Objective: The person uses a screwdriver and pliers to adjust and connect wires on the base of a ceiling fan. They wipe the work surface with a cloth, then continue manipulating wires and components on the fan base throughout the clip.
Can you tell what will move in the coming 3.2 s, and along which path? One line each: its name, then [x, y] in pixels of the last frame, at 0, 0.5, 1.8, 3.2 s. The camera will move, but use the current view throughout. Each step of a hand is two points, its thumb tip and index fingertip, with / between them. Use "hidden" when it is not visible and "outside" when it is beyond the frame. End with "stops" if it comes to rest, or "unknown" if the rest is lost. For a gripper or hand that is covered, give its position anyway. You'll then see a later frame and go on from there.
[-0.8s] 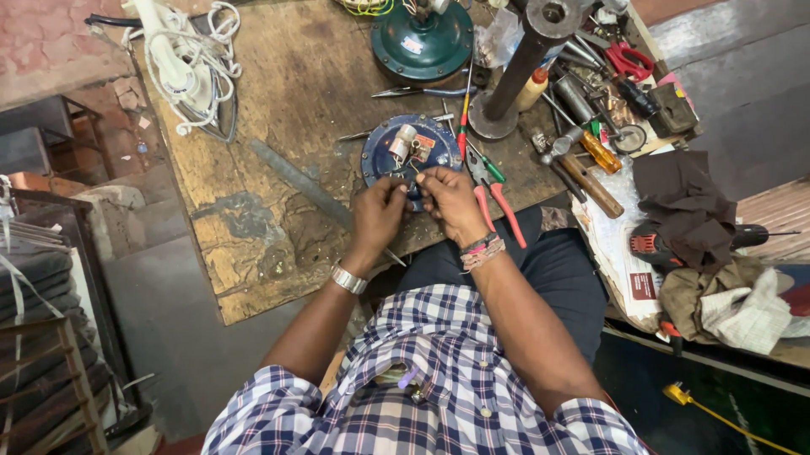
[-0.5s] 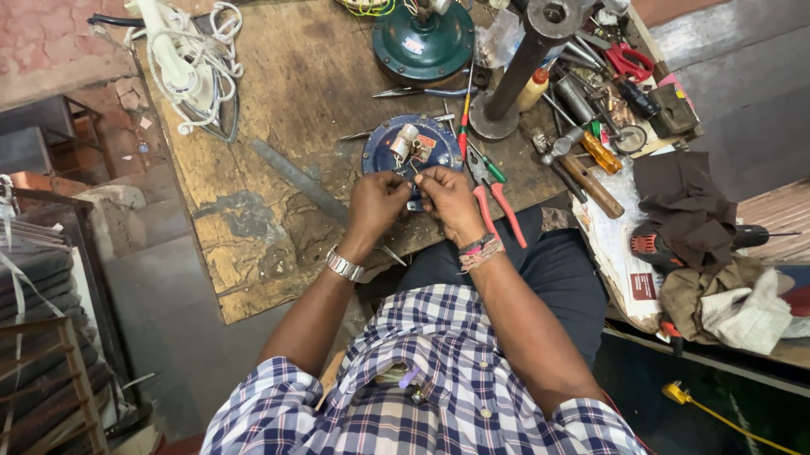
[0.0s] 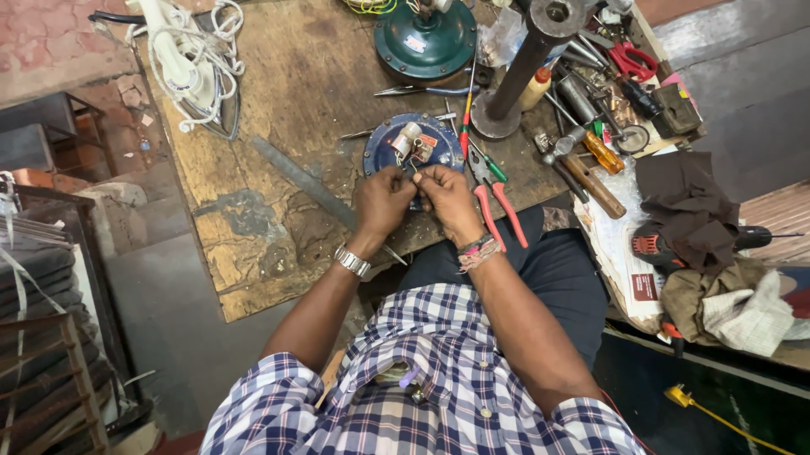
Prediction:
left hand: [411, 180]/[404, 178] [416, 196]/[411, 179] [414, 201]/[414, 195] [410, 189]/[410, 189]
right hand: [417, 177]/[415, 181] [414, 178]/[413, 185] [422, 191]/[423, 186] [426, 192]/[430, 190]

